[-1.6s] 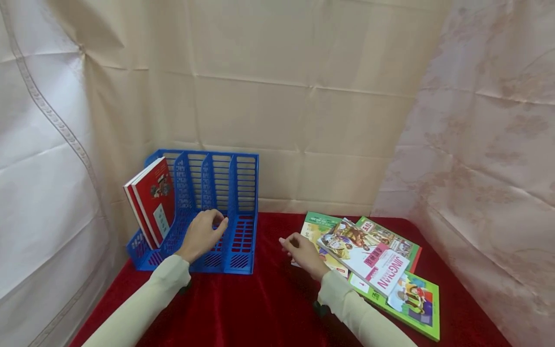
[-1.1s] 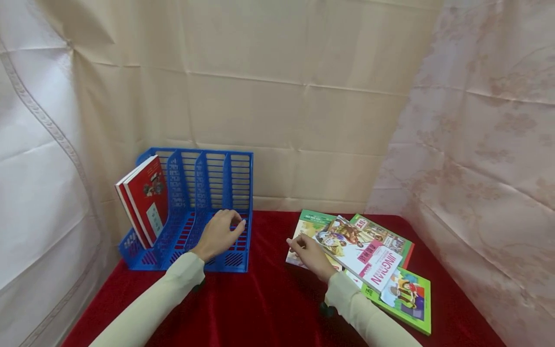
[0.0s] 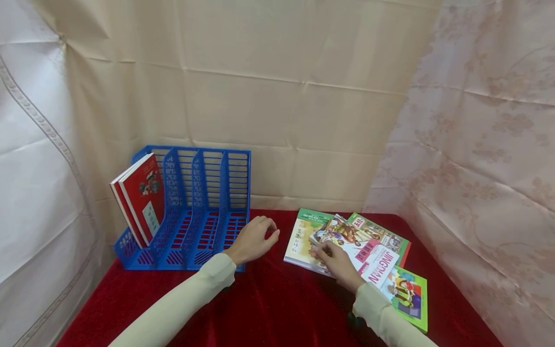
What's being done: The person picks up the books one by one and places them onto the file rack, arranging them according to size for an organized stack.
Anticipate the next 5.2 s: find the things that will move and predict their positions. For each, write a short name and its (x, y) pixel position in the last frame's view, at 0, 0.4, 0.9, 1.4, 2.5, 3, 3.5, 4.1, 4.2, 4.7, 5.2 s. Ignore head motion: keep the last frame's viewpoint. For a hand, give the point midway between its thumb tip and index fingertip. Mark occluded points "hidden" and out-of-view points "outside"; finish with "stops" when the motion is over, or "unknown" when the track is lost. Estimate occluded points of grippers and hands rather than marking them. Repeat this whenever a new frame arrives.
white and pink JINGDIAN book: (356, 250) (356, 250) (354, 248) (355, 250) hidden (355, 259) (351, 261) (347, 247) (344, 247) (335, 241) (327, 243)
left hand: (279, 232) (289, 238) (297, 246) (298, 253) (281, 254) (287, 255) (291, 258) (290, 257) (292, 258) (304, 265) (316, 262)
right hand: (316, 250) (327, 250) (341, 257) (359, 263) unknown

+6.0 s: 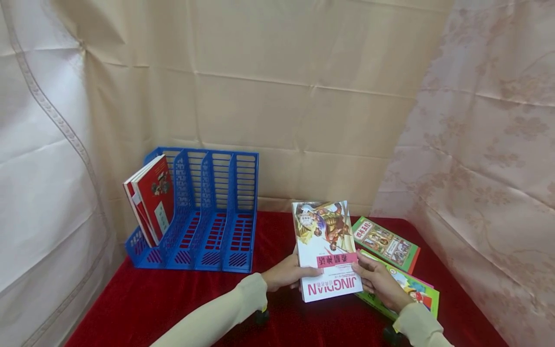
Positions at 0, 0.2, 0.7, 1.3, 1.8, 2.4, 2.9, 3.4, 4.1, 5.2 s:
white and pink JINGDIAN book: (326, 250) (326, 248) (317, 236) (306, 228) (293, 221) (274, 219) (258, 215) (239, 210) (221, 205) (212, 207)
left hand: (322, 267) (321, 267) (314, 258) (302, 252) (289, 245) (272, 241) (257, 238) (242, 234) (225, 232) (216, 233)
right hand: (353, 257) (351, 257) (339, 254) (322, 252) (311, 259) (300, 258) (290, 260) (276, 259) (264, 254) (254, 252)

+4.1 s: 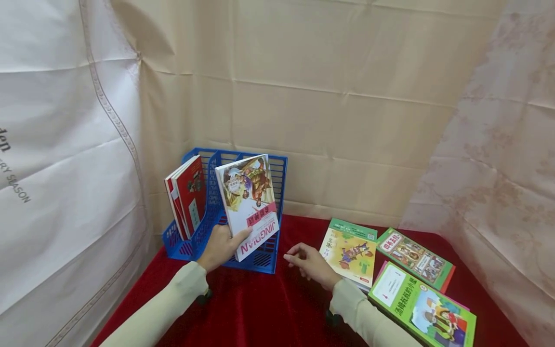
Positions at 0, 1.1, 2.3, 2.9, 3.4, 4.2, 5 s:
white and pink JINGDIAN book: (250, 204) (241, 206) (201, 193) (183, 187) (171, 182) (181, 191) (188, 200)
left hand: (252, 230) (243, 231) (205, 223) (186, 220) (178, 215) (180, 226) (188, 231)

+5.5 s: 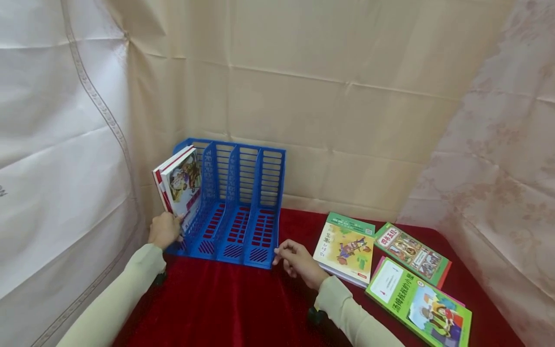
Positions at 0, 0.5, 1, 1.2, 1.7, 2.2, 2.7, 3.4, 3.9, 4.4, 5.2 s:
left hand: (183, 222) (184, 219) (192, 213) (199, 207) (229, 205) (249, 208) (264, 215) (277, 219) (288, 226) (300, 235) (314, 251)
right hand: (278, 252) (278, 251) (278, 250) (286, 249) (313, 248) (327, 251) (337, 252) (359, 256) (378, 260) (386, 265) (366, 270)

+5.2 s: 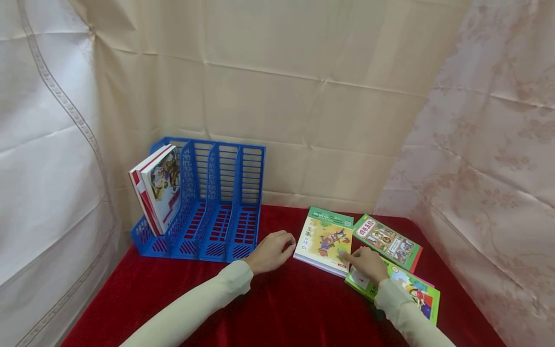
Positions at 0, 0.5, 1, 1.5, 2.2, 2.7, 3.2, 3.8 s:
yellow book with green top band: (325, 239) (325, 239) (326, 235) (324, 240) (323, 230) (315, 232) (315, 221) (295, 206)
left hand: (296, 246) (301, 258) (301, 256) (296, 257) (300, 251) (307, 240) (308, 237) (289, 224)
right hand: (346, 261) (347, 264) (342, 252) (343, 256) (346, 240) (337, 254) (332, 263) (325, 264)

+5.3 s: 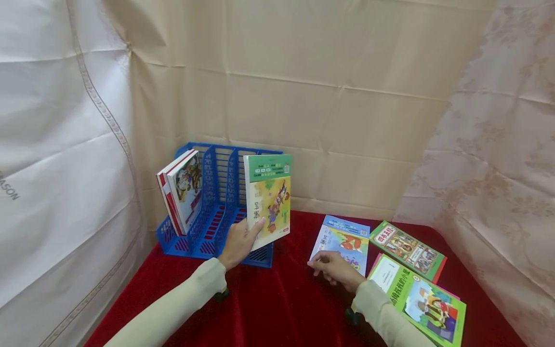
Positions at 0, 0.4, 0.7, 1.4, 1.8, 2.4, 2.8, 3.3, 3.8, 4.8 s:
yellow book with green top band: (269, 200) (260, 196) (254, 194) (244, 195) (239, 196) (231, 195) (219, 193) (199, 193) (185, 188) (203, 195)
left hand: (266, 218) (258, 216) (253, 214) (243, 216) (239, 216) (230, 215) (219, 212) (200, 211) (189, 209) (199, 206)
right hand: (311, 265) (307, 266) (301, 266) (284, 257) (279, 255) (275, 250) (275, 250) (275, 252) stops

